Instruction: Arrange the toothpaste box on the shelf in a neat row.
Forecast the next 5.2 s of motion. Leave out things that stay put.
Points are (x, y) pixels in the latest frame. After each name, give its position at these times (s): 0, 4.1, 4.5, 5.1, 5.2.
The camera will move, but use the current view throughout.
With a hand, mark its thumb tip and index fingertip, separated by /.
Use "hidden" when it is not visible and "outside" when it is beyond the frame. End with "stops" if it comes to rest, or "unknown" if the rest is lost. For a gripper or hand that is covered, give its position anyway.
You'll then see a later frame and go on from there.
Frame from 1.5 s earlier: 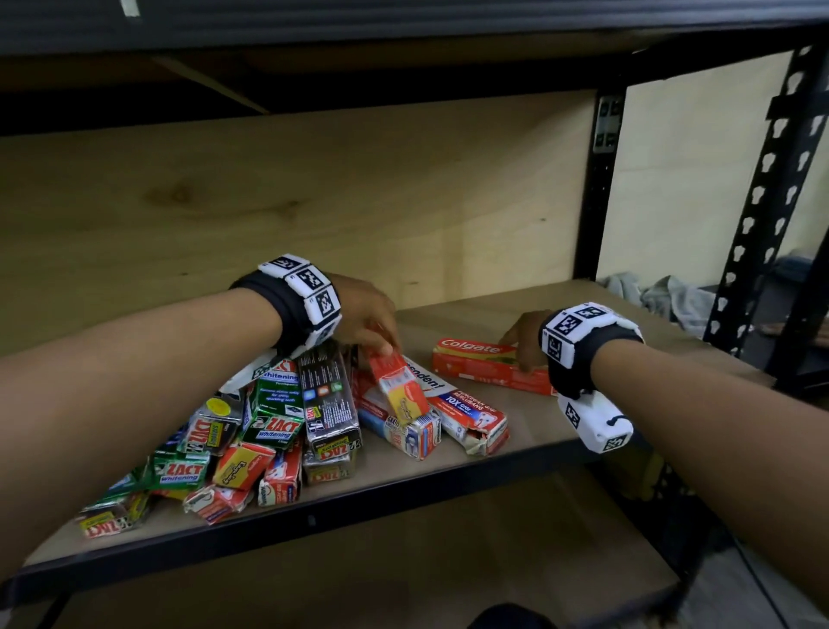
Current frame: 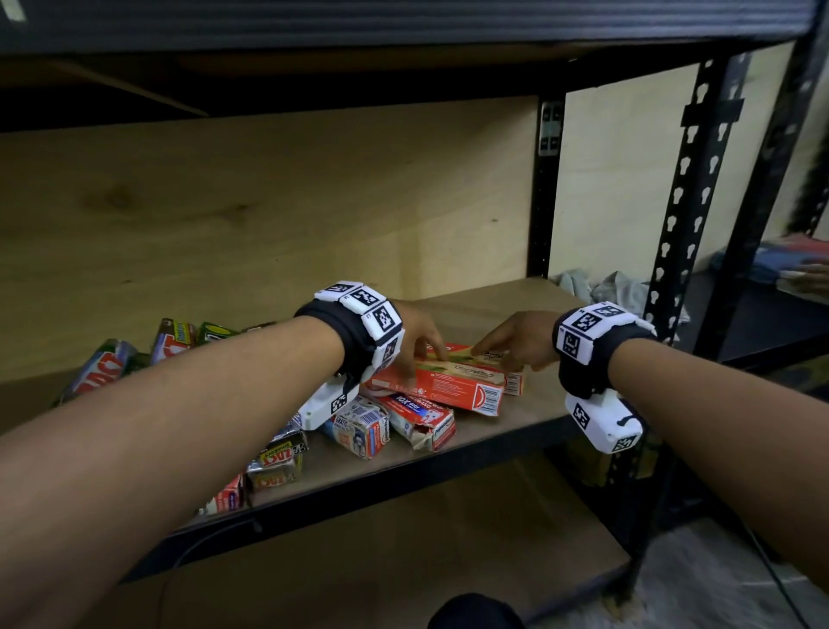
red and yellow Colgate box: (482, 364) (449, 336) stops
red and yellow Colgate box: (440, 385) (373, 400) stops
black and silver Zact box: hidden (276, 386) (342, 367) (384, 386) (386, 389)
green Zact box: (217, 423) (217, 423) (217, 423) (237, 400) (256, 400)
right hand: (505, 363)/(475, 353) (232, 401)/(282, 381) (318, 364)/(352, 368) (359, 377)/(388, 382) (360, 375)/(389, 380)

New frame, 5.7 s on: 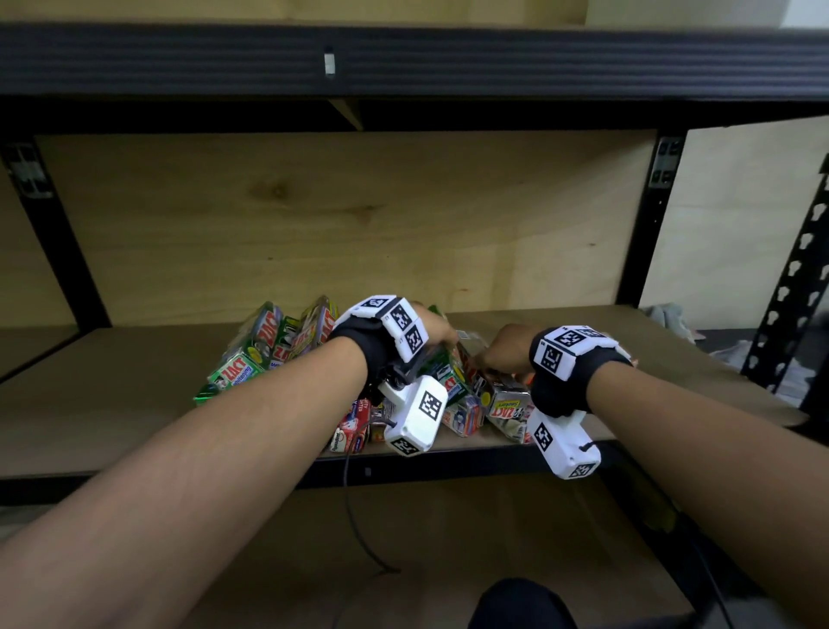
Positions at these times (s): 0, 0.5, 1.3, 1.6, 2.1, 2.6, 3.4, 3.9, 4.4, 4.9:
red and yellow Colgate box: (313, 410) (313, 410) (313, 410) (313, 410) (313, 410) (313, 410) (313, 410) (313, 410) (313, 410) (301, 390)
black and silver Zact box: (312, 327) (312, 327) (312, 327) (309, 344) (323, 340) (428, 312) (478, 347) (480, 338) stops
green Zact box: (253, 348) (253, 348) (241, 360) (248, 356) (263, 336) (359, 331) (404, 348) stops
green Zact box: hidden hidden (228, 401) (228, 401) (228, 401) (228, 401) (228, 401) (228, 401) (228, 401) (249, 377)
left hand: (456, 342)/(436, 346) (436, 317)/(427, 326) (248, 303)/(231, 306) (264, 333)/(233, 340) (286, 333)/(262, 334) (392, 325)/(360, 332) (434, 337)/(398, 314) (380, 310)/(367, 313) (275, 331)/(260, 341) (258, 372)/(250, 358)
right hand: (467, 363)/(490, 378) (481, 350)/(493, 356) (297, 337)/(333, 351) (287, 349)/(329, 339) (308, 334)/(330, 340) (416, 300)/(436, 308) (486, 326)/(498, 349) (474, 297)/(491, 324) (350, 325)/(356, 333) (312, 369)/(323, 361)

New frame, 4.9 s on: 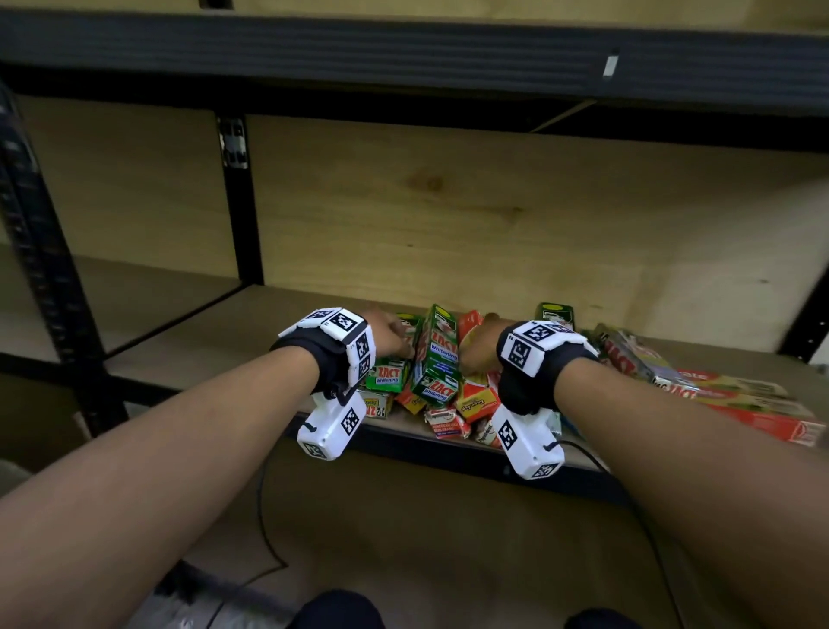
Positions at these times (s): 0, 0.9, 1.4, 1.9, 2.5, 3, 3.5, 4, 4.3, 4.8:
red and yellow Colgate box: (475, 376) (604, 320) (812, 326) outside outside (816, 440) (802, 440) hidden hidden hidden
black and silver Zact box: (670, 431) (670, 431) (670, 431) (670, 431) (670, 431) (670, 431) (670, 431) (670, 431) (627, 425) (621, 417)
green Zact box: (620, 386) (620, 386) (620, 386) (620, 386) (620, 386) (620, 386) (620, 386) (620, 386) (586, 387) (578, 386)
black and silver Zact box: (641, 359) (641, 359) (641, 359) (641, 359) (641, 359) (641, 359) (641, 359) (645, 372) (627, 369) (627, 365)
green Zact box: (556, 315) (556, 315) (556, 315) (556, 315) (556, 315) (556, 315) (556, 315) (585, 388) (577, 362) (586, 369)
green Zact box: (438, 354) (446, 369) stops
green Zact box: (390, 363) hidden hidden hidden (414, 346) (414, 346) (414, 346) (414, 346) (414, 346) hidden
left hand: (415, 350)/(403, 335) (506, 342)/(531, 279) (634, 339)/(663, 291) (751, 376)/(754, 341) (724, 405)/(713, 394) (706, 400)/(699, 409) (721, 383)/(717, 386) (643, 365)/(582, 358) (585, 379)/(556, 338) (560, 379)/(533, 358)
right hand: (468, 357)/(476, 353) (622, 318)/(582, 309) (809, 262)/(730, 321) outside outside/(816, 408) (827, 452)/(790, 420) (798, 433)/(782, 425) (680, 363)/(671, 394) (624, 368)/(634, 396) (615, 348)/(635, 396)

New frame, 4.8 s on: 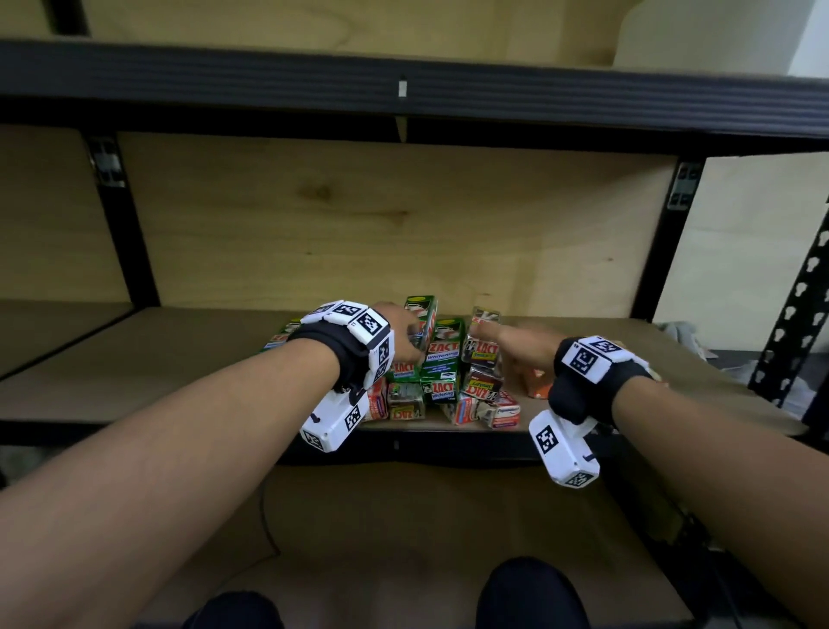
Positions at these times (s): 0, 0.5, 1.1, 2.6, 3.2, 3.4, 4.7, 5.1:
red and yellow Colgate box: hidden (288, 380) (288, 380) (312, 346) (290, 315) (291, 295) (507, 278) (624, 324)
black and silver Zact box: (482, 381) hidden hidden hidden hidden hidden (500, 365) (500, 365)
black and silver Zact box: (484, 337) (502, 344) (522, 351) stops
green Zact box: (334, 362) (334, 362) (332, 363) (353, 345) (357, 370) (349, 372) hidden hidden
green Zact box: hidden hidden (281, 355) (295, 323) (289, 337) stops
left hand: (427, 356)/(409, 342) (331, 348)/(312, 335) (294, 356)/(279, 332) (329, 375)/(292, 364) (284, 287)/(266, 317) (269, 273)/(265, 304) (459, 308)/(447, 259) (583, 337)/(557, 311)
right hand: (469, 323)/(491, 362) (386, 298)/(404, 300) (316, 334)/(330, 328) (339, 332)/(356, 336) (329, 361)/(359, 357) (330, 363)/(359, 358) (543, 273)/(545, 271) (665, 360)/(662, 321)

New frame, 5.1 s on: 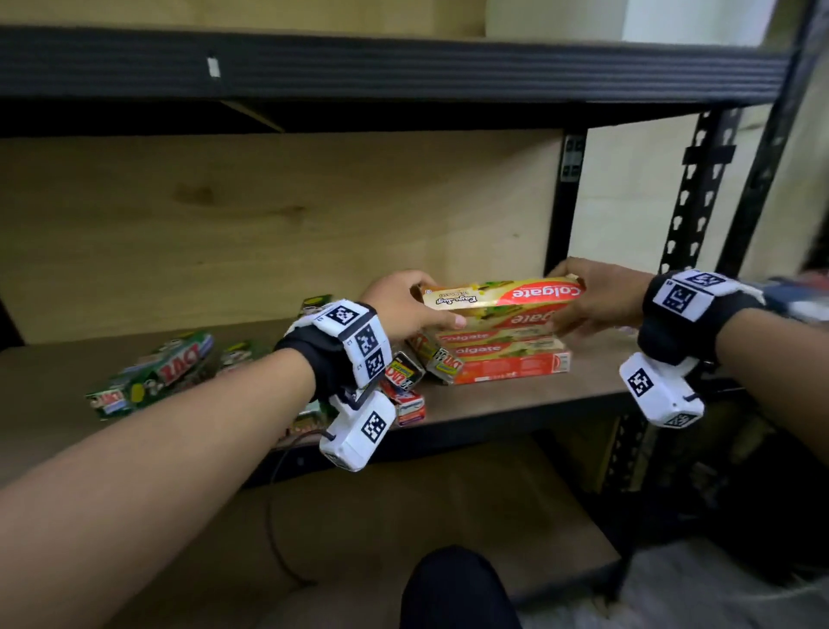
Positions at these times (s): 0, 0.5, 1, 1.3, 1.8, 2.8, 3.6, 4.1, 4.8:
red and yellow Colgate box: (503, 302) (543, 375) (553, 358) (555, 354) (548, 310) (540, 376) (486, 377) stops
black and silver Zact box: (402, 371) (402, 371) (402, 371) (402, 371) (402, 371) (402, 371) (402, 371) (402, 371) (328, 303)
left hand: (468, 320)/(445, 296) (505, 406)/(477, 369) (529, 392)/(503, 365) (542, 357)/(521, 348) (554, 330)/(521, 319) (490, 395)/(482, 365) (444, 368)/(433, 344) (374, 361)/(355, 331) (289, 356)/(268, 331)
right hand: (550, 331)/(547, 293) (583, 395)/(571, 357) (577, 363)/(568, 327) (585, 348)/(589, 272) (546, 376)/(555, 325) (577, 388)/(541, 354) (481, 341)/(475, 339) (423, 337)/(441, 346) (334, 306)/(331, 300)

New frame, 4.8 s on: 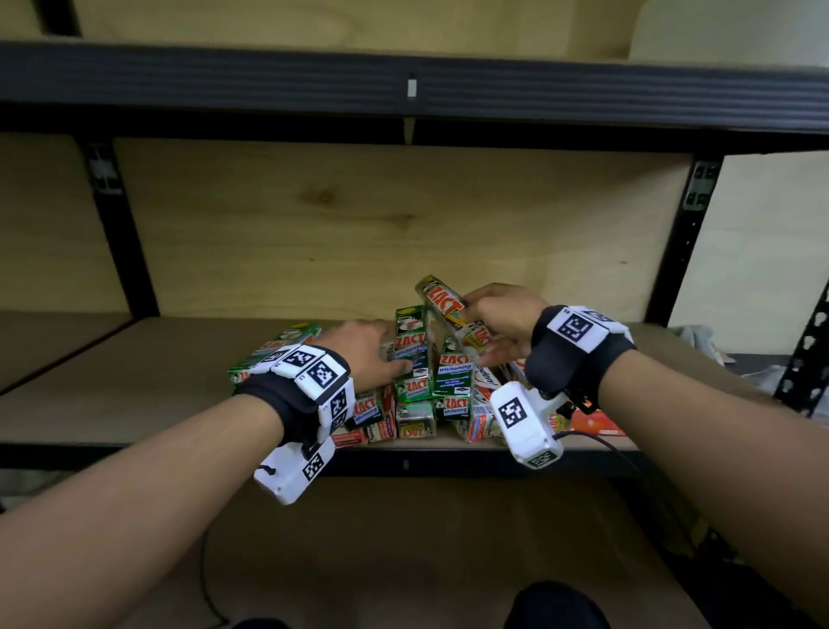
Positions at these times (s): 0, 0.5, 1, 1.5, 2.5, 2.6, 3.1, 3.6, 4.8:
red and yellow Colgate box: (598, 423) (598, 423) (598, 423) (598, 423) (672, 402) (673, 403) (683, 408) (685, 406) (687, 414)
black and silver Zact box: (457, 315) (421, 324) (444, 323) (448, 314) stops
left hand: (414, 362)/(390, 334) (382, 370)/(362, 344) (474, 353)/(459, 330) (558, 395)/(541, 372) (577, 371)/(563, 351) (575, 372)/(565, 353) (609, 376)/(568, 356) (613, 369)/(603, 346) (572, 364)/(565, 355)
right hand: (463, 319)/(458, 312) (407, 334)/(431, 325) (529, 353)/(528, 357) (652, 415)/(608, 386) (675, 420)/(641, 393) (676, 421)/(642, 394) (681, 424)/(646, 396) stops

